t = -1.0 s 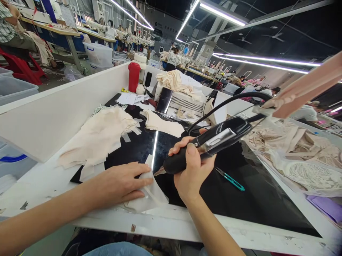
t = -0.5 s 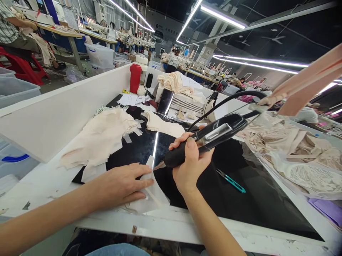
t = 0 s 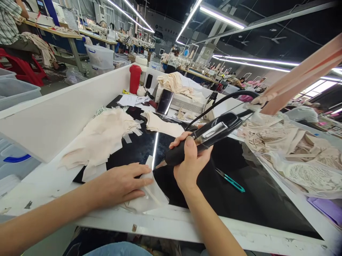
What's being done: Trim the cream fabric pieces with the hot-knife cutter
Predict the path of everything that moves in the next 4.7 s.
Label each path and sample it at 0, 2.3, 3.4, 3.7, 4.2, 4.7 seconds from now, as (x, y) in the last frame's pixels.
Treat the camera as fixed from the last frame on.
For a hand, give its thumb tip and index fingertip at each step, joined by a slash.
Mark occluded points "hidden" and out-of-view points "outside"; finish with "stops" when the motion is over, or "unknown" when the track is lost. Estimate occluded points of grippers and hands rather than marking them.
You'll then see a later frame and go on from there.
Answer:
black hot-knife cutter: (203, 139) (291, 154) stops
teal thread snips: (231, 181) (284, 204) (172, 195) (168, 199) (166, 198) (165, 198)
cream fabric piece: (146, 193) (155, 187) (149, 192) (149, 194) stops
left hand: (144, 191)/(153, 183) (165, 189)/(154, 187) (164, 199)/(160, 207) (167, 201)/(147, 211) (159, 200)/(138, 203) (157, 199)/(138, 203)
right hand: (187, 136)/(196, 133) (249, 191)/(239, 186) (178, 198)/(163, 186) (172, 202)/(158, 193) (170, 200)/(158, 199) (168, 199)/(158, 201)

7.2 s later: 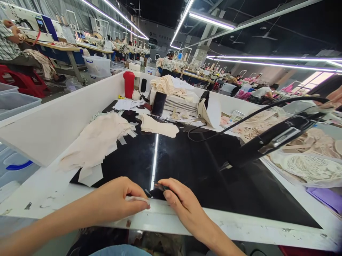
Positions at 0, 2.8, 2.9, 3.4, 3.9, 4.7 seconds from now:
teal thread snips: (161, 188) (227, 175) stops
cream fabric piece: (137, 200) (139, 176) (139, 172) (159, 116) (154, 125) (156, 125)
left hand: (148, 205)/(135, 217) (147, 161)/(137, 171) (145, 153)/(134, 163) (149, 102)/(147, 108) (145, 124)/(146, 126) (149, 125)/(151, 124)
right hand: (162, 193)/(154, 187) (143, 196)/(143, 188) (147, 185)/(149, 181) (170, 119)/(169, 121) (168, 130)/(163, 129) (163, 131)/(164, 131)

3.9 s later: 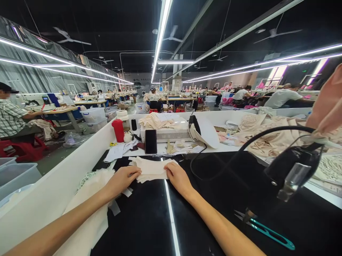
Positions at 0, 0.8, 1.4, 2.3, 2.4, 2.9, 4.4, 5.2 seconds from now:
cream fabric piece: hidden hidden hidden (90, 217) (90, 217) (88, 218) (114, 199) (141, 204)
left hand: (140, 172)/(144, 173) (146, 170)/(148, 167) (123, 160)/(123, 154) (86, 208)/(79, 211) (87, 207)/(79, 212) (85, 207)/(79, 209) (123, 198)/(126, 200) (139, 192)/(141, 195)
right hand: (168, 170)/(164, 170) (164, 173)/(164, 171) (166, 173)/(165, 171) (167, 171)/(164, 171) (167, 171)/(164, 172) (167, 172)/(163, 172) (135, 194)/(128, 198) (143, 189)/(144, 189)

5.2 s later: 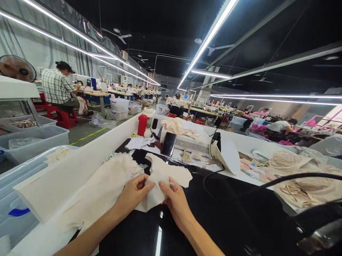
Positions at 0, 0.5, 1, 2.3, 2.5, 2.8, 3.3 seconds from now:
cream fabric piece: (153, 193) (147, 193) (145, 196) (145, 197) stops
left hand: (156, 182)/(154, 186) (153, 180)/(157, 183) (151, 179)/(154, 183) (148, 177)/(149, 185) (149, 178)/(151, 185) (150, 180)/(153, 186) (151, 180)/(154, 186)
right hand: (160, 181)/(158, 182) (171, 174)/(171, 170) (146, 203)/(150, 206) (144, 210)/(155, 212) (144, 212)/(153, 214) (141, 213)/(153, 215) (148, 215)/(156, 220)

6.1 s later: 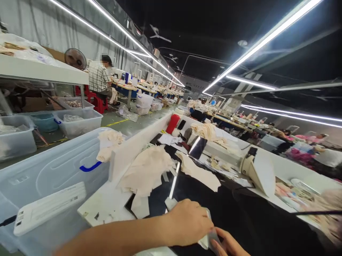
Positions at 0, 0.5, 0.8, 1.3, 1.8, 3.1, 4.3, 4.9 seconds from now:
black hot-knife cutter: outside outside outside outside outside outside (297, 189) (295, 187)
cream fabric piece: (203, 229) (190, 223) (196, 225) (203, 230) (205, 229) (209, 239) (195, 235) (194, 235)
left hand: (208, 230)/(203, 229) (195, 226)/(203, 238) (200, 216)/(203, 212) (212, 222)/(205, 222) (225, 220)/(212, 208) (212, 240)/(226, 255) (221, 244)/(228, 254) (222, 244)/(228, 253)

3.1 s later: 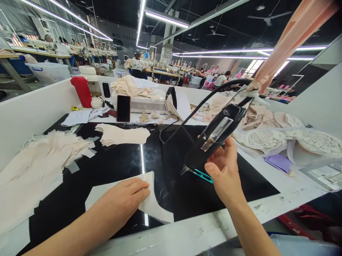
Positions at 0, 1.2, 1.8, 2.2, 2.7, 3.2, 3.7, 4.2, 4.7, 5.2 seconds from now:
black hot-knife cutter: (215, 137) (165, 133) (161, 135) (160, 134) (159, 135) (157, 136) (157, 136) (156, 136) (151, 137) (154, 131)
cream fabric piece: (134, 197) (121, 204) (120, 204) (120, 205) (119, 205) (118, 204) (119, 206) stops
left hand: (136, 195)/(150, 195) (143, 193)/(152, 193) (144, 191)/(153, 192) (144, 196)/(153, 193) stops
right hand: (203, 161)/(214, 135) (165, 139)/(171, 130) (164, 140)/(169, 132) (164, 141)/(169, 132) (164, 142)/(169, 132) (162, 143)/(167, 132) (161, 142)/(166, 132) (160, 142)/(166, 133) (156, 144)/(162, 134) (157, 142)/(166, 127)

